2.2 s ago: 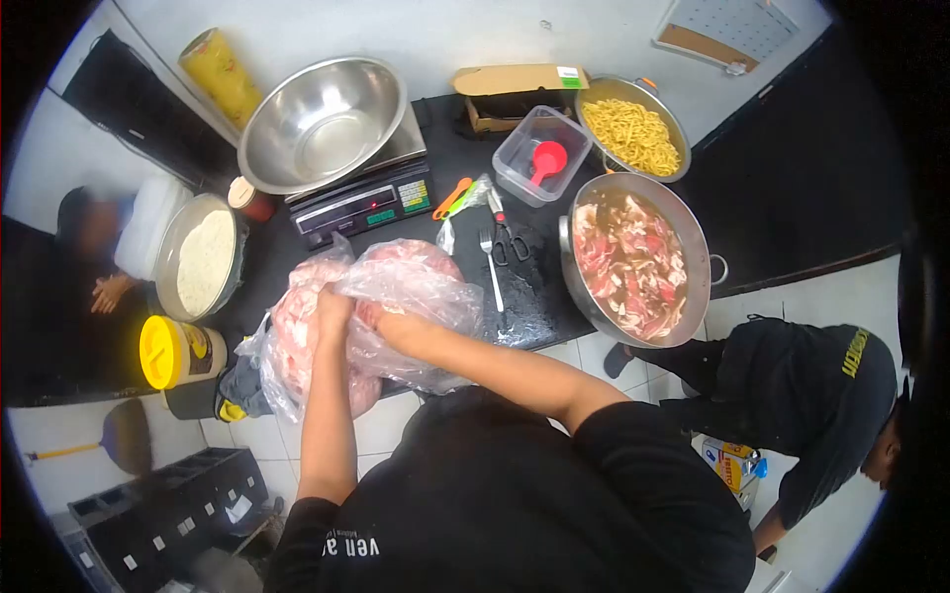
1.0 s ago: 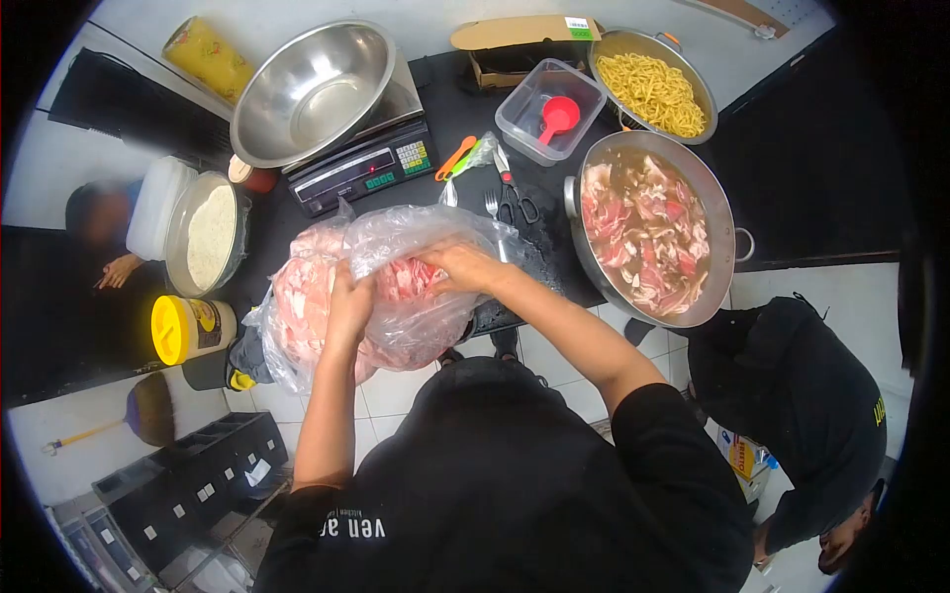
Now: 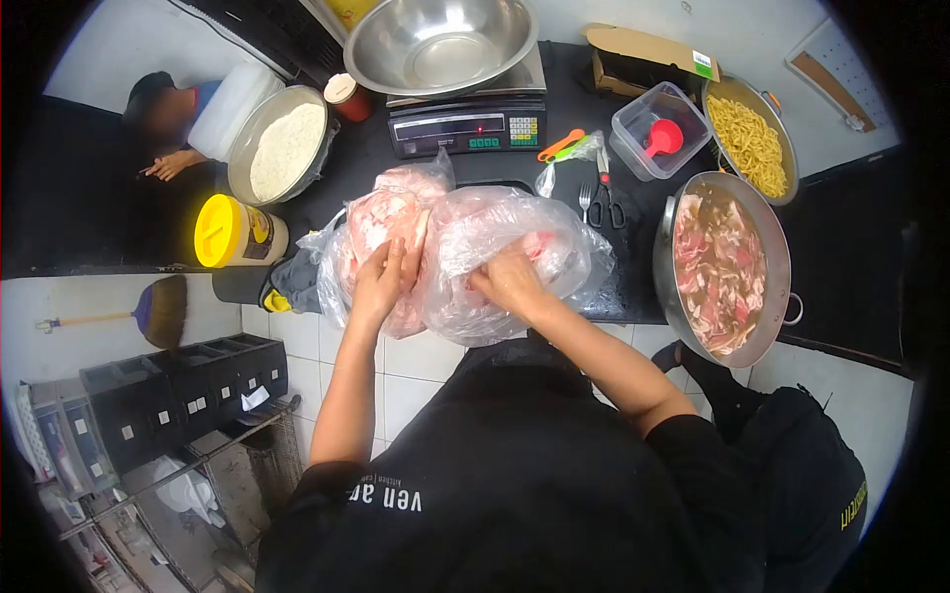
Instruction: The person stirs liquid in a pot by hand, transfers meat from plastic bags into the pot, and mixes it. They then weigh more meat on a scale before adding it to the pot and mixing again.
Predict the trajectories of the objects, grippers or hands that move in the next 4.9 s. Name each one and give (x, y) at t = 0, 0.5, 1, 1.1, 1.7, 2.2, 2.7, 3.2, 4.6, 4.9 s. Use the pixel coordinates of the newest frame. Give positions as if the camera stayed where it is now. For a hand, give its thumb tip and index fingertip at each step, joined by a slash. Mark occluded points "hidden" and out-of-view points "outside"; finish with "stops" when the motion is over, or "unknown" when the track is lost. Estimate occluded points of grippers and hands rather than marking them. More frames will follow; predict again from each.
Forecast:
clear plastic bag of sliced meat: (508, 255) (508, 262) (509, 261) (512, 264) (505, 257) (500, 241) (512, 230) (525, 226) (542, 235) (540, 237)
left hand: (403, 243)/(404, 240) (410, 267)/(428, 262) (419, 287)/(423, 278) (413, 288)/(409, 275) (478, 260)/(441, 237) (439, 217)/(451, 206) (465, 232)/(429, 204) (549, 278)/(528, 253) (553, 288)/(540, 269) (558, 297)/(553, 285)
right hand: (470, 271)/(479, 264) (466, 273)/(469, 266) (468, 283)/(472, 281) (480, 278)/(486, 275) (537, 229)/(554, 198) (530, 192)/(514, 180) (559, 193)/(560, 173) (545, 250)/(532, 230) (689, 287)/(692, 266) (719, 281)/(712, 273)

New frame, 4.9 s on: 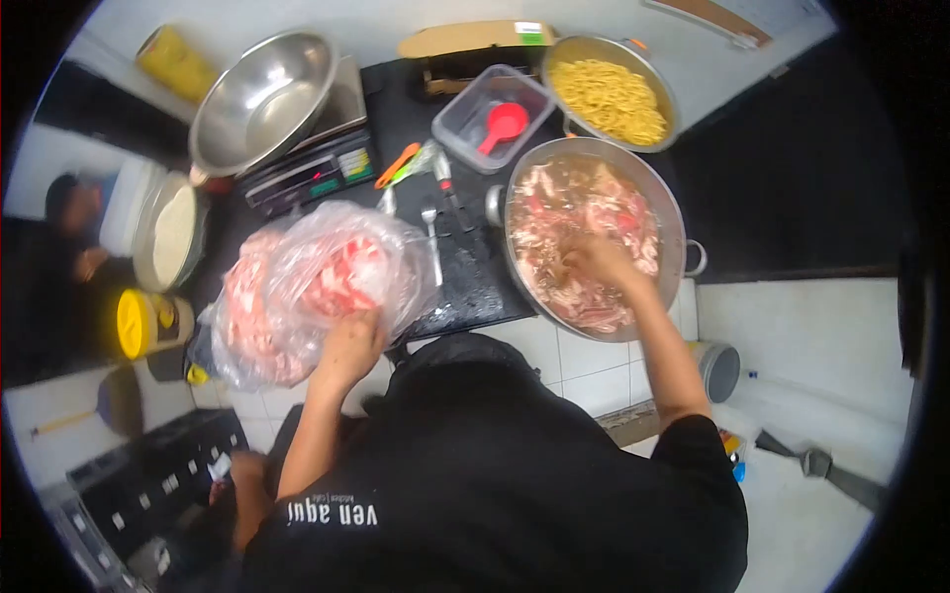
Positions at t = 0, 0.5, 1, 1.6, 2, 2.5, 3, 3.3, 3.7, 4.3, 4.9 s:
clear plastic bag of sliced meat: (349, 274) (365, 268) (366, 269) (374, 264) (371, 265) (369, 264) (362, 273) (365, 274) (370, 268) (366, 287) (369, 277)
bunch of raw meat slices: hidden hidden hidden hidden hidden (380, 266) (367, 288) (376, 293) (376, 286) (357, 254) (256, 147)
left hand: (379, 325)/(376, 314) (369, 331)/(356, 309) (340, 350)/(319, 333) (358, 284)/(359, 256) (398, 277)/(388, 266) (407, 253)/(390, 252) (378, 310)/(356, 292) (378, 311)/(357, 296) (378, 295)/(366, 281) (354, 281)/(348, 273) (206, 203)/(204, 175)
right hand: (571, 257)/(567, 250) (556, 229)/(547, 208) (334, 296)/(330, 291) (403, 299)/(383, 285) (424, 287)/(409, 262) (411, 259)/(430, 215) (370, 306)/(361, 287) (406, 308)/(412, 301) (386, 315)/(373, 266) (351, 315)/(335, 270) (215, 238)/(202, 185)

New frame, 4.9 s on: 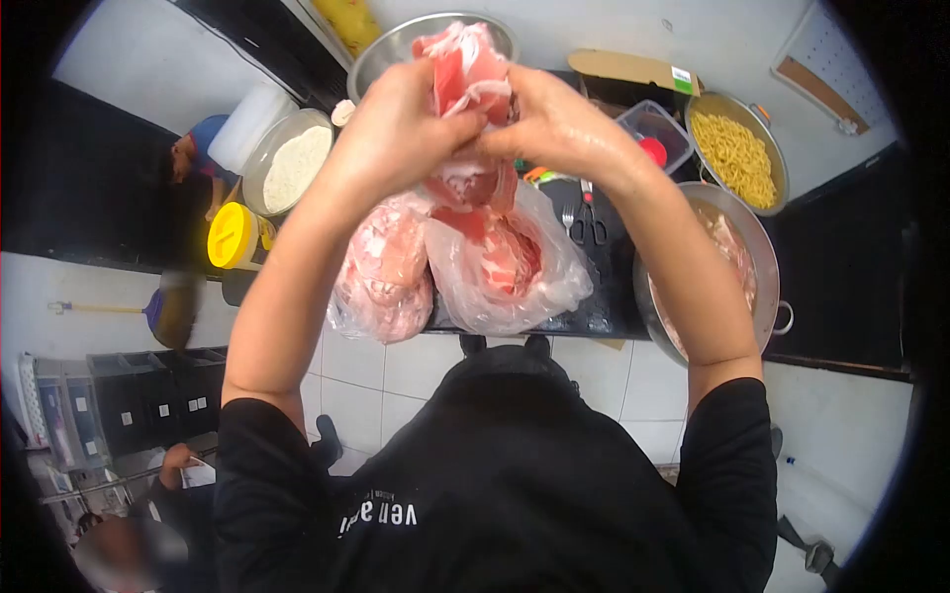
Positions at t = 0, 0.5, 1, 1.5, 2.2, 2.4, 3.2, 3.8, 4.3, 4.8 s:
bunch of raw meat slices: (468, 96) (434, 17) (449, 72) (435, 85) stops
left hand: (474, 112)/(469, 88) outside (425, 45)/(426, 43) (308, 114)/(303, 104) (358, 258)/(342, 235) (352, 263)/(335, 242) (288, 234)/(274, 216) (262, 213)/(253, 198) (296, 207)/(289, 186) (325, 235)/(317, 208)
right hand: (468, 147)/(455, 97) outside (418, 44)/(427, 20) (475, 138)/(475, 120) (548, 240)/(546, 227) (500, 273)/(494, 251) (502, 233)/(507, 211) (528, 219)/(530, 215) (511, 225)/(518, 213) (523, 225)/(524, 212)

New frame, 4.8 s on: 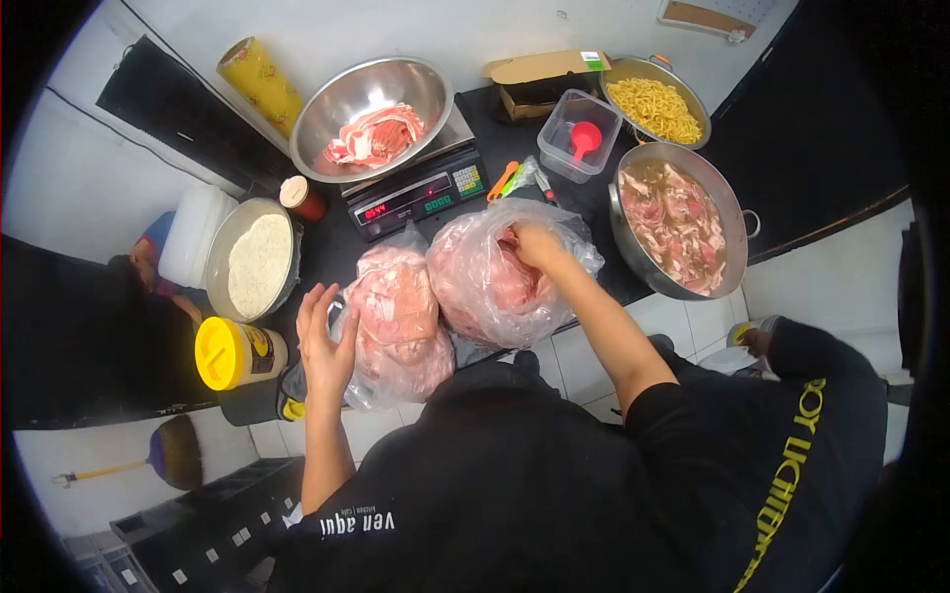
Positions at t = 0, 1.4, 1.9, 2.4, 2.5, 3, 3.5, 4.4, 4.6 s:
clear plastic bag of sliced meat: (508, 273) (501, 267) (501, 273) (500, 279) (502, 279) (493, 280) (496, 290) stops
left hand: (354, 311)/(334, 285) (522, 272)/(518, 264) (506, 225)/(512, 205) (498, 202)/(492, 198) (499, 199)/(494, 200) (483, 212)/(485, 207) (472, 296)/(463, 274) (455, 292)/(438, 255) (446, 283)/(433, 240)
right hand: (516, 239)/(512, 227) (515, 223)/(512, 222) (491, 227)/(493, 220) (500, 239)/(504, 224) (498, 237)/(503, 218) (501, 272)/(501, 237) (495, 306)/(480, 287) (465, 301)/(451, 284) (488, 315)/(466, 296)

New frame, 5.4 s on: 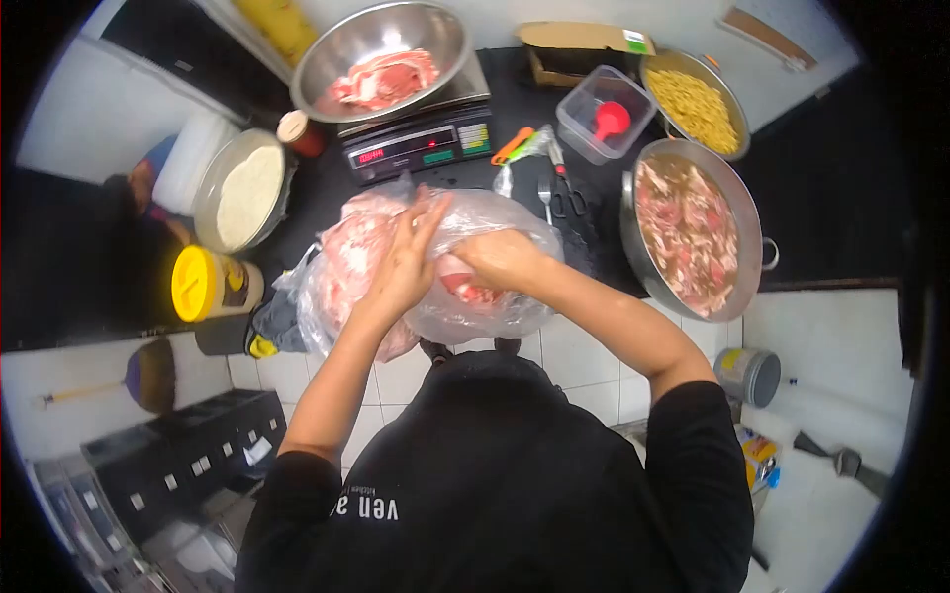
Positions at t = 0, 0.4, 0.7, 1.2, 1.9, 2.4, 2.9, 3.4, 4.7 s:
bunch of raw meat slices: (463, 276) (486, 240) (485, 238) (472, 230) (479, 160) (436, 76) (400, 54) (392, 83) (392, 83)
left hand: (426, 256)/(442, 191) (447, 245)/(448, 191) (477, 283)/(476, 263) (467, 267)/(460, 251) (468, 209)/(444, 165) (387, 97)/(387, 79) (366, 46)/(365, 40) (266, 94)/(253, 77) (391, 87)/(406, 66)
right hand: (476, 279)/(469, 256) (505, 242)/(495, 205) (507, 237)/(489, 201) (490, 241)/(472, 203) (501, 175)/(493, 142) (400, 65)/(388, 34) (365, 33)/(375, 12) (334, 52)/(339, 35) (482, 299)/(480, 276)

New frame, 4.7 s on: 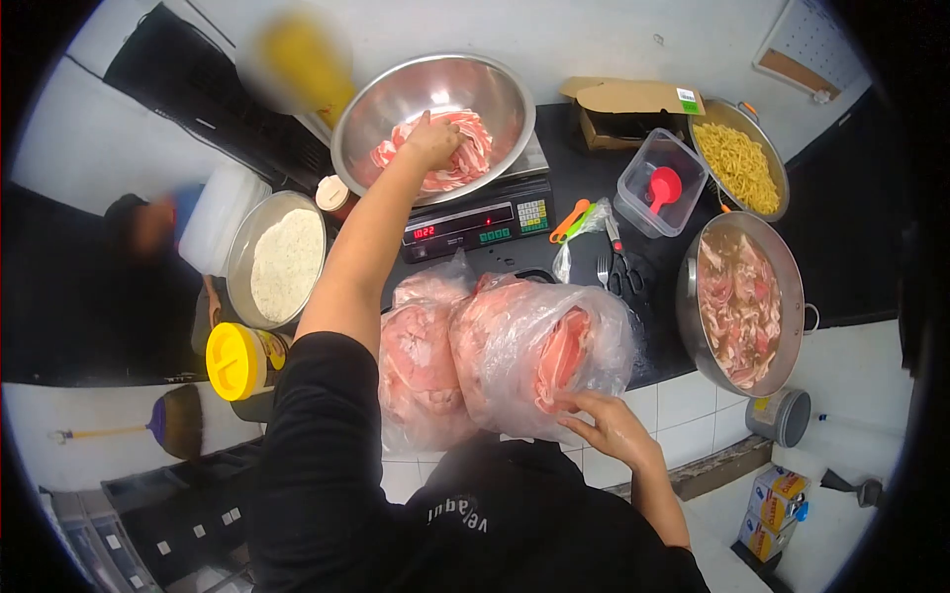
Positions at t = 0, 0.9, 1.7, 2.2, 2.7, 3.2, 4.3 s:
clear plastic bag of sliced meat: (537, 353) (538, 351) (535, 350) (528, 358) (524, 386) (524, 386) (547, 378)
small strip of raw meat: hidden (468, 138) (411, 107) (335, 100) (608, 348) (567, 377) (550, 367)
left hand: (445, 159)/(461, 134) (464, 150)/(474, 144) (406, 80)/(409, 81) (308, 42)/(321, 40) (593, 310)/(623, 281) (342, 182)/(342, 157) (467, 400)/(458, 384)
right hand: (563, 419)/(562, 394) (553, 414)/(552, 393) (550, 416)/(548, 395) (553, 410)/(551, 383) (589, 361)/(590, 308) (580, 388)/(569, 366) (561, 367)/(565, 344)

